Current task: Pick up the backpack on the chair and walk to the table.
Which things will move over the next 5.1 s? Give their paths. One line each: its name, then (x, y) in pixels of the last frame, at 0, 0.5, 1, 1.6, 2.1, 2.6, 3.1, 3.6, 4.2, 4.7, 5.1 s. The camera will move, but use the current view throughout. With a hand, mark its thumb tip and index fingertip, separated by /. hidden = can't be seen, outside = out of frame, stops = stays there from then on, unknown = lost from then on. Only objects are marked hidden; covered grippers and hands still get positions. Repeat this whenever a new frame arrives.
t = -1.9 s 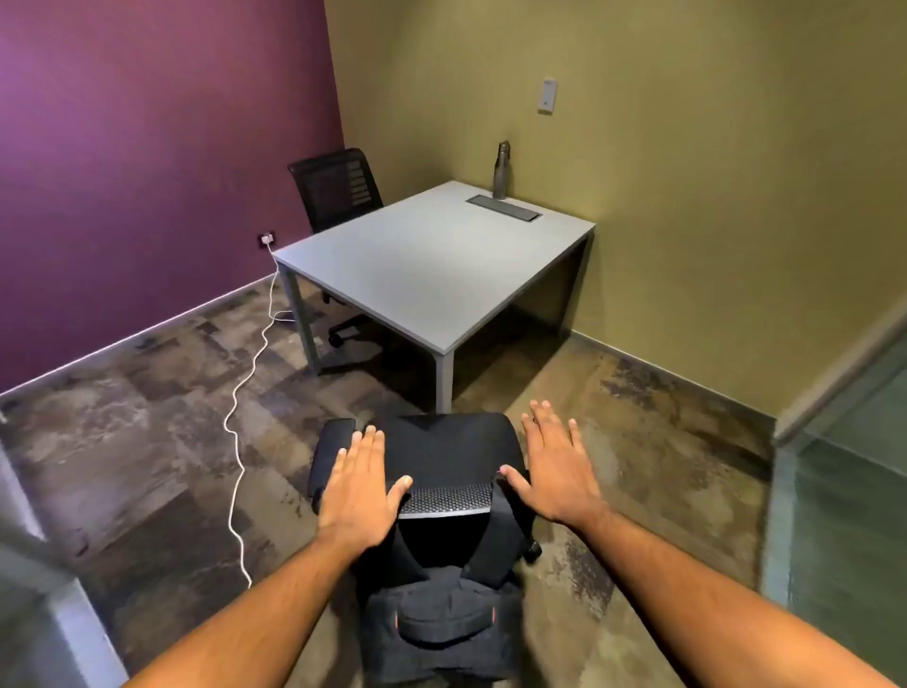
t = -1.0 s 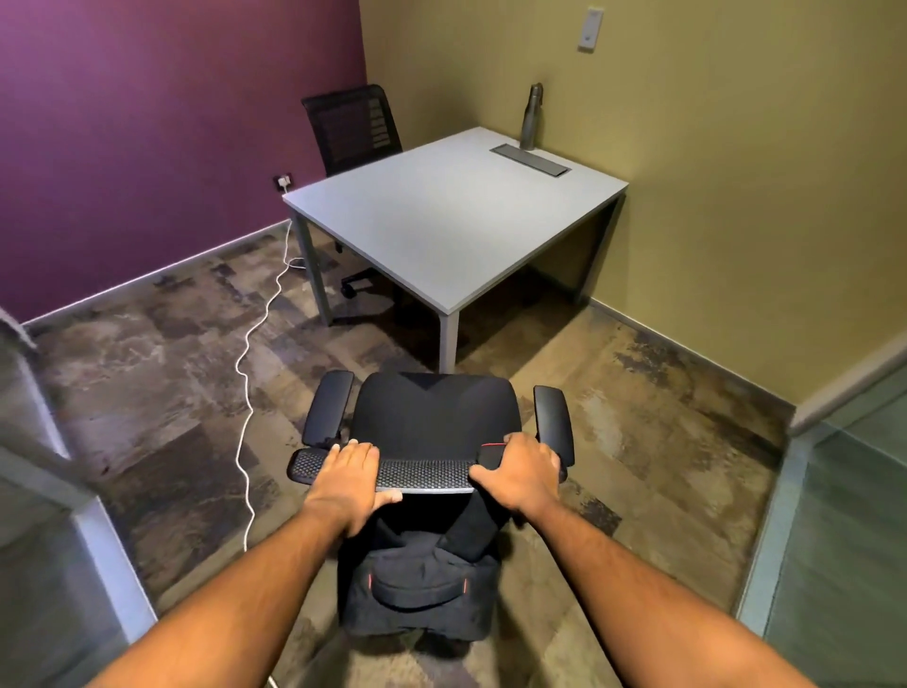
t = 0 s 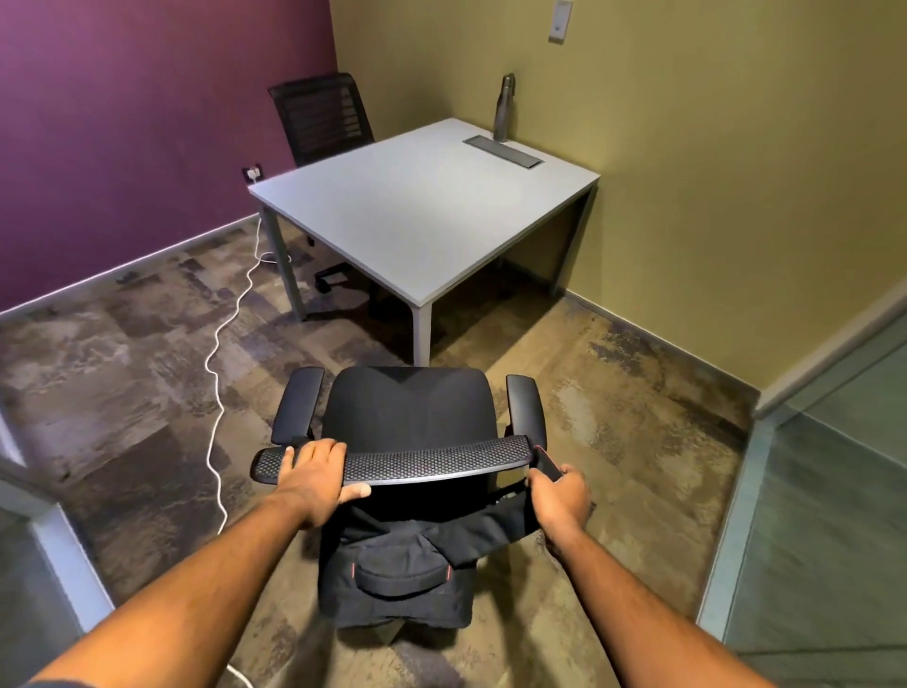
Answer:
black Lenovo backpack: (398, 573) (343, 600) (337, 601) (343, 586) (320, 623) (322, 643) (354, 644) (465, 638) (658, 582) (717, 482) (741, 398)
left hand: (369, 484)/(342, 442) (330, 501)/(340, 449) (333, 505)/(342, 452) (320, 477)/(323, 430) (254, 500)/(245, 478) (316, 570)/(334, 565) (377, 595)/(378, 573) (491, 579)/(458, 568) (665, 515)/(650, 522) (728, 435)/(715, 437) (751, 364)/(738, 363)
right hand: (528, 476)/(548, 475) (496, 527)/(524, 537) (344, 569)/(352, 575) (344, 547)/(357, 565) (314, 554)/(334, 575) (321, 572)/(329, 584) (373, 592)/(384, 558) (487, 564)/(505, 590) (665, 512)/(675, 535) (731, 436)/(746, 455) (752, 365)/(765, 378)

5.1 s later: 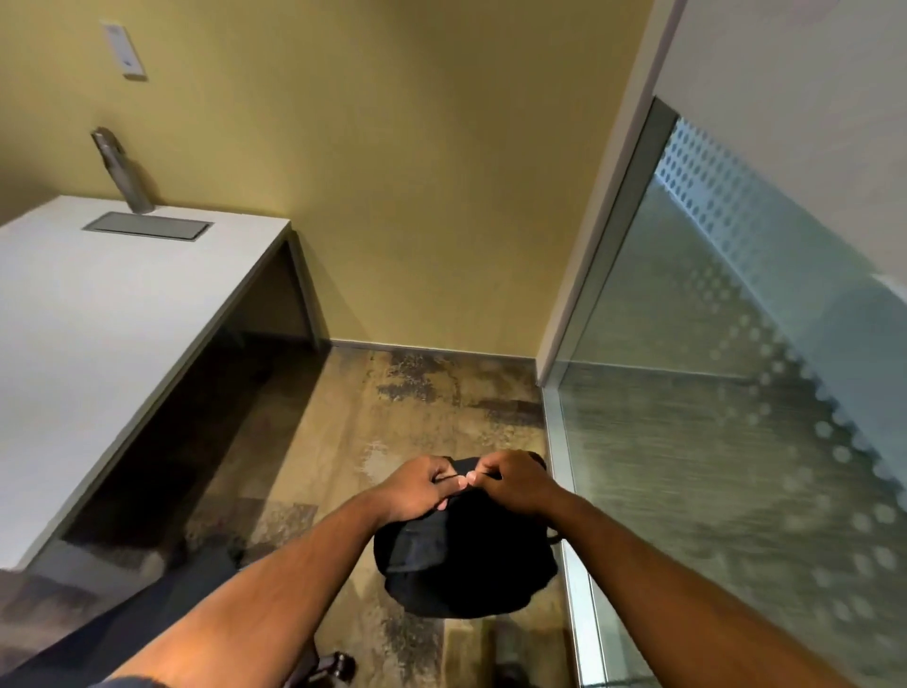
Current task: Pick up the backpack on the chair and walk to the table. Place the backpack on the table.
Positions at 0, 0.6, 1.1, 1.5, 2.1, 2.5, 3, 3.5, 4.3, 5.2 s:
black Lenovo backpack: (466, 546) (450, 390) (382, 320) (323, 248) (242, 141) (185, 124) (162, 132) (184, 143) (185, 152) (197, 156)
left hand: (464, 481)/(447, 498) (433, 336)/(426, 345) (361, 263)/(354, 275) (297, 180)/(286, 192) (203, 44)/(188, 61) (146, 27)/(134, 35) (131, 36)/(132, 49) (169, 62)/(170, 73) (118, 141)/(119, 155) (160, 169)/(186, 203)
right hand: (468, 477)/(484, 492) (433, 333)/(449, 342) (358, 259)/(376, 264) (290, 174)/(308, 181) (193, 54)/(203, 58) (137, 26)/(153, 33) (134, 38)/(140, 44) (166, 65)/(175, 70) (175, 94)/(185, 83) (180, 111)/(179, 86)

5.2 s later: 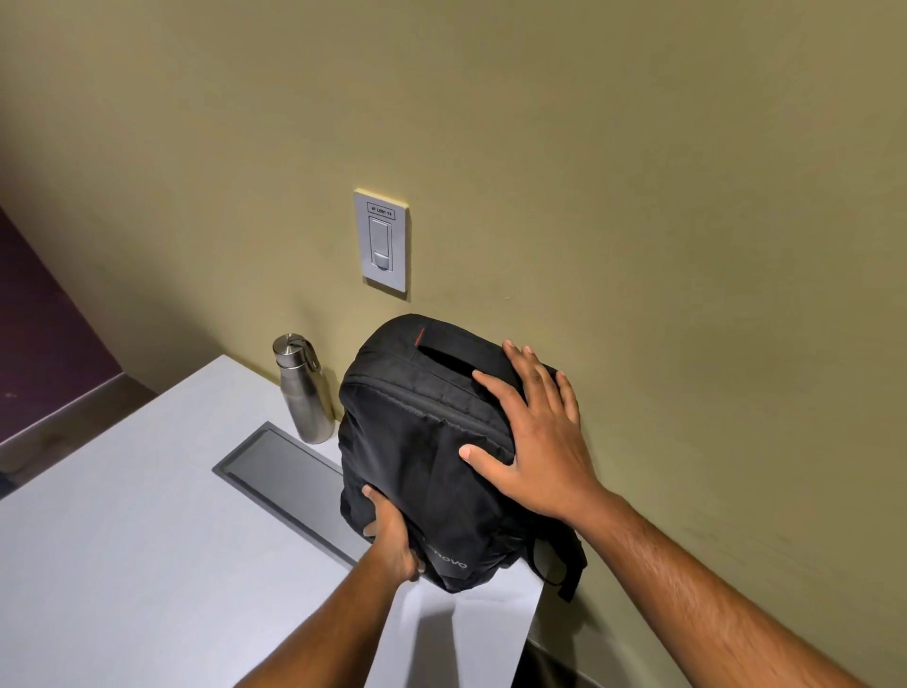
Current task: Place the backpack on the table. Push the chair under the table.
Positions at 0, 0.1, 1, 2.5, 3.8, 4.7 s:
left hand: (365, 477)/(386, 518) (366, 480)/(385, 519) (366, 592)/(326, 521) unknown
right hand: (464, 443)/(479, 368) (465, 444)/(479, 369) (459, 592)/(447, 496) unknown

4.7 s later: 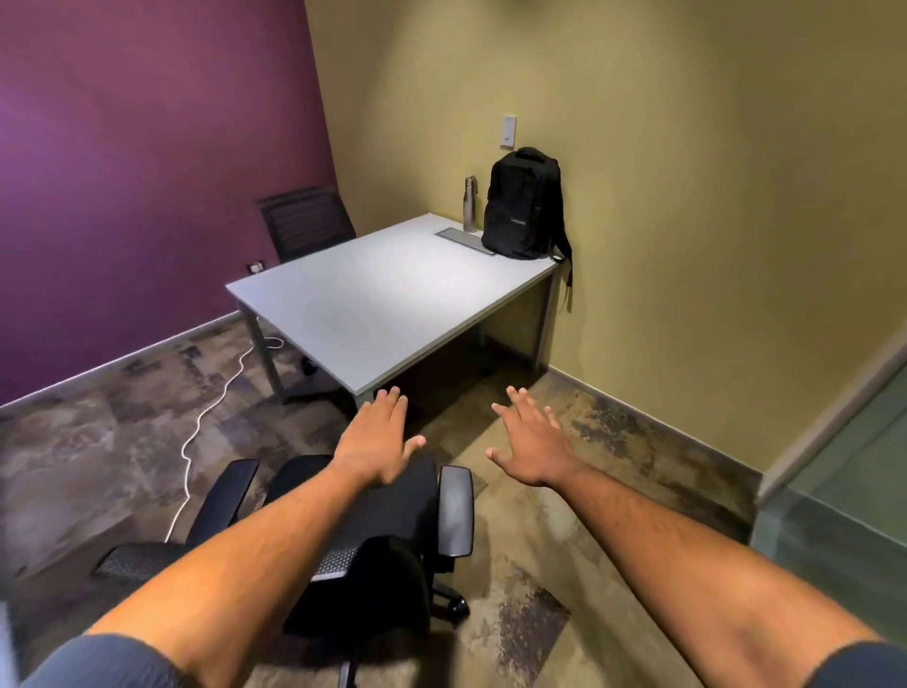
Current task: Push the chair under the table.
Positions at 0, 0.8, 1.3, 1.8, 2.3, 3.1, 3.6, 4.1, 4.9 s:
black mesh-back office chair: (361, 532) (361, 532) (361, 532) (245, 549) (239, 602) outside outside outside (388, 617)
left hand: (422, 432)/(401, 391) (233, 532)/(228, 480) (214, 569)/(215, 515) (212, 577)/(211, 563) (210, 650)/(200, 636) outside outside outside/(246, 675) (343, 649)/(353, 609)
right hand: (485, 447)/(496, 400) (320, 537)/(349, 482) (288, 565)/(324, 527) (278, 561)/(324, 567) (283, 626)/(329, 630) outside outside outside (414, 664)/outside

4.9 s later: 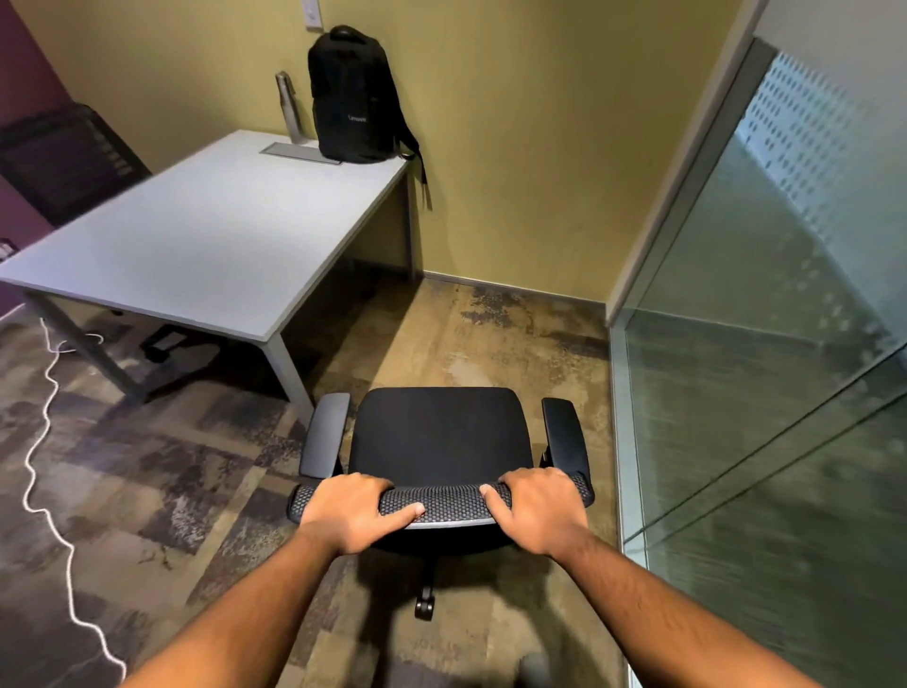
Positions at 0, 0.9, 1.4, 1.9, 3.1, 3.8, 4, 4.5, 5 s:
black mesh-back office chair: (441, 471) (490, 334) (478, 283) (489, 237) (463, 185) (465, 175) (456, 176) (427, 180) (401, 179)
left hand: (422, 505)/(400, 487) (495, 352)/(465, 357) (494, 292)/(465, 308) (512, 243)/(486, 270) (484, 180)/(461, 212) (487, 176)/(454, 197) (475, 175)/(445, 198) (438, 175)/(409, 197) (408, 179)/(382, 194)
right hand: (484, 484)/(509, 493) (530, 337)/(538, 346) (524, 275)/(527, 284) (526, 226)/(524, 236) (481, 168)/(473, 178) (472, 159)/(468, 169) (462, 159)/(458, 171) (430, 161)/(428, 172) (402, 159)/(403, 170)

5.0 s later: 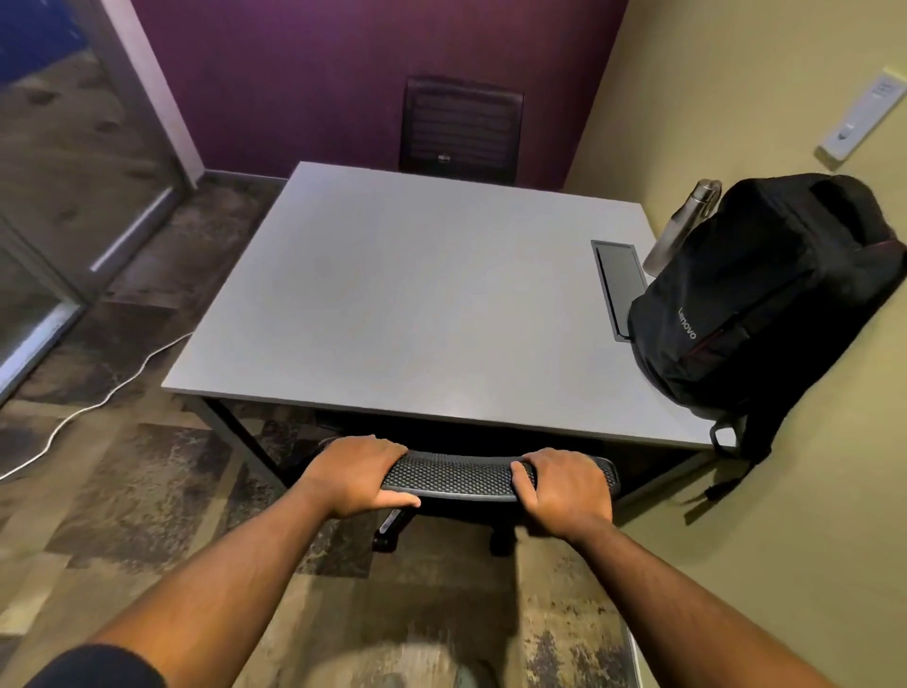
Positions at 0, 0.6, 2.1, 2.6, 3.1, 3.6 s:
black mesh-back office chair: (456, 479) (443, 454) (421, 469) (430, 452) (428, 449) (424, 446)
left hand: (420, 501)/(406, 452) (404, 465)/(374, 433) (379, 487)/(354, 443) (395, 466)/(383, 415) (393, 463)/(382, 416) (387, 451)/(368, 407)
right hand: (512, 462)/(526, 467) (494, 440)/(515, 452) (476, 454)/(491, 458) (485, 438)/(501, 439) (483, 435)/(497, 434) (485, 427)/(495, 431)

